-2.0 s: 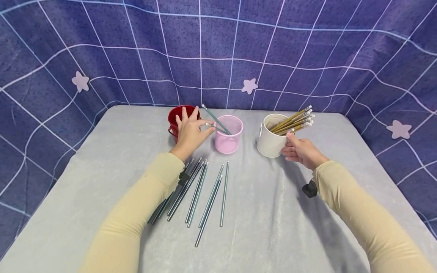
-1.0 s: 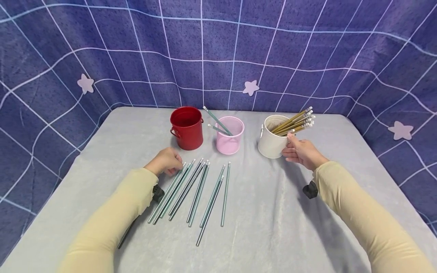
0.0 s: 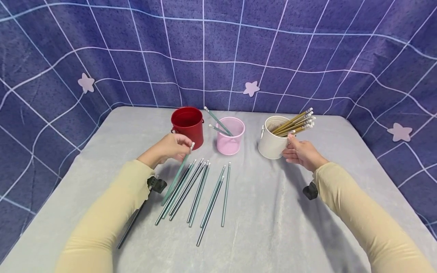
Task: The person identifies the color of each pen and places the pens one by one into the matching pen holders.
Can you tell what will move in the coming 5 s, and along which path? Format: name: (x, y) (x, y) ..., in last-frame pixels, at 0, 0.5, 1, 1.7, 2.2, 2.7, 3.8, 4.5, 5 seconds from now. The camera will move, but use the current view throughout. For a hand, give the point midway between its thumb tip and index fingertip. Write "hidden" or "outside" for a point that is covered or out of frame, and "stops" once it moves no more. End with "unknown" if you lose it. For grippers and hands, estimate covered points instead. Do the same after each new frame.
teal pencil with white eraser: (178, 174) (200, 148) (194, 110) (205, 115) (218, 124) (223, 128) (223, 131) stops
left hand: (186, 150) (188, 128) (169, 99) (186, 104) (203, 112) (212, 122) (195, 132) (186, 169) (185, 175)

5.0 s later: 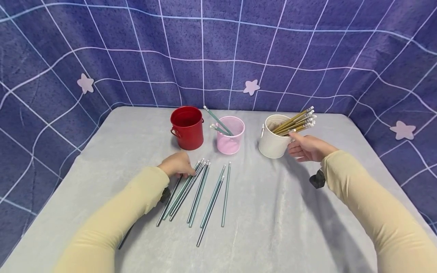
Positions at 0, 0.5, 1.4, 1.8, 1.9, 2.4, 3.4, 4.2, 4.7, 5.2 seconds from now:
teal pencil with white eraser: (181, 190) (185, 190) (191, 169) (198, 143) (195, 134) (183, 113) (207, 114) (220, 126) stops
left hand: (185, 175) (186, 177) (197, 155) (196, 134) (191, 126) (178, 108) (201, 110) (214, 122) (210, 123) (207, 121)

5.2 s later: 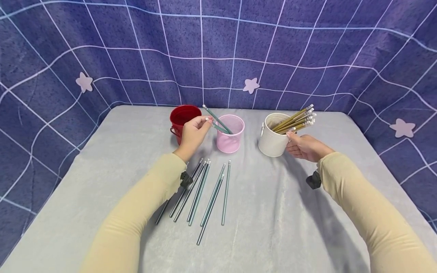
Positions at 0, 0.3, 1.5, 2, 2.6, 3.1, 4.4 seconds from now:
teal pencil with white eraser: (200, 193) (200, 193) (201, 194) (203, 195) (203, 157) (205, 140) (215, 113)
left hand: (207, 120) (202, 123) (202, 176) (205, 179) (199, 151) (199, 138) (209, 110)

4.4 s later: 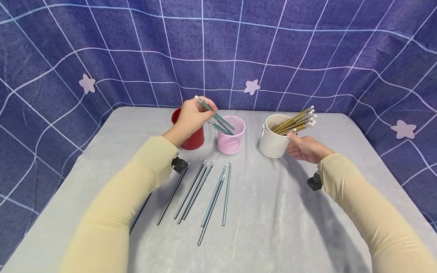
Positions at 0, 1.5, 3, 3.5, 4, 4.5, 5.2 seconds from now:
teal pencil with white eraser: (216, 114) (219, 128) (219, 128) (219, 128) hidden hidden hidden
teal pencil with white eraser: (214, 196) (214, 196) (212, 193) (218, 169) (216, 132) (205, 106) (217, 118)
left hand: (210, 111) (200, 116) (214, 179) (216, 158) (210, 126) (199, 104) (209, 115)

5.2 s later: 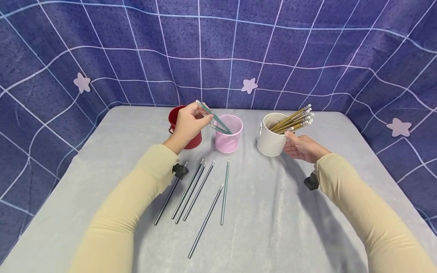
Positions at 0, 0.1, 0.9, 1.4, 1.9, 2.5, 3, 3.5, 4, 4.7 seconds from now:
teal pencil with white eraser: (225, 193) (225, 193) (225, 193) (225, 193) (225, 193) (225, 193) (225, 193) (225, 193) (225, 193) (226, 178)
left hand: (206, 114) (207, 116) (206, 121) (205, 117) (206, 120) (204, 117) (210, 153) (214, 172) (220, 180) (223, 172)

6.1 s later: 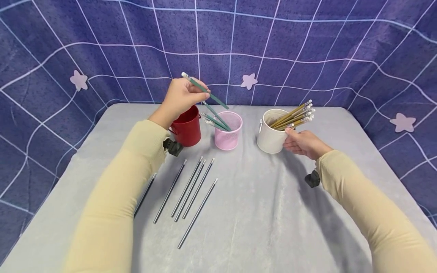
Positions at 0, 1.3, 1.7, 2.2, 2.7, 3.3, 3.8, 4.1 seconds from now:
teal pencil with white eraser: (206, 91) (216, 117) (216, 118) (218, 122) stops
left hand: (205, 94) (208, 116) (208, 113) (210, 116) (199, 115) (164, 149) (144, 177) (145, 179)

